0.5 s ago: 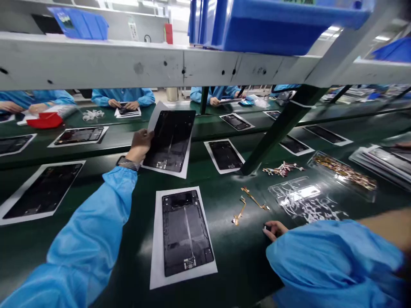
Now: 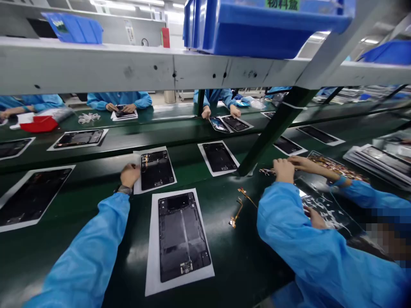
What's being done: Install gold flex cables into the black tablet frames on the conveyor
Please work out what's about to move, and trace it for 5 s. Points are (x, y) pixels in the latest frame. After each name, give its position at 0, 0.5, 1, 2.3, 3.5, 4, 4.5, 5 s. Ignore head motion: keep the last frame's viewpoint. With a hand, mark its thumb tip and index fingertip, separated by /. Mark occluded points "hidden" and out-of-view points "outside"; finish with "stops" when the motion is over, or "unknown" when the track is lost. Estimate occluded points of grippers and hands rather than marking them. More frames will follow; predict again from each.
black tablet frame with silver plate on white sheet: (156, 169) (109, 182) stops
black tablet frame on white sheet: (182, 234) (183, 234) (187, 232) (187, 247) stops
gold flex cable: (238, 212) (238, 214) (235, 220) (164, 226) (165, 227) (166, 231) (166, 231) (164, 228)
left hand: (141, 166)/(138, 165) (163, 214)/(163, 212) (163, 294)/(166, 290) (157, 246)/(161, 242) (160, 248)/(165, 240) (166, 250)/(169, 243) (166, 250)/(169, 243) (169, 250)/(169, 240)

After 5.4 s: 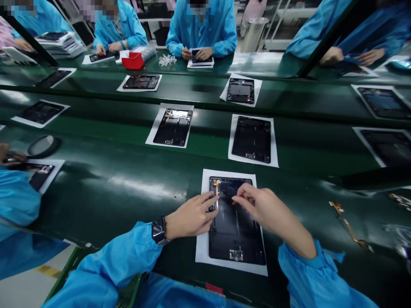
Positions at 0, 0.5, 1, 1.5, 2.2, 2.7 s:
left hand: (211, 221)/(218, 213) (207, 218)/(214, 200) (211, 228)/(213, 197) (211, 228)/(213, 199) (212, 229)/(214, 197) (219, 198)/(219, 181)
right hand: (235, 197)/(236, 200) (223, 214)/(215, 214) (218, 216)/(212, 212) (218, 217)/(210, 213) (219, 215)/(213, 215) (245, 200)/(238, 199)

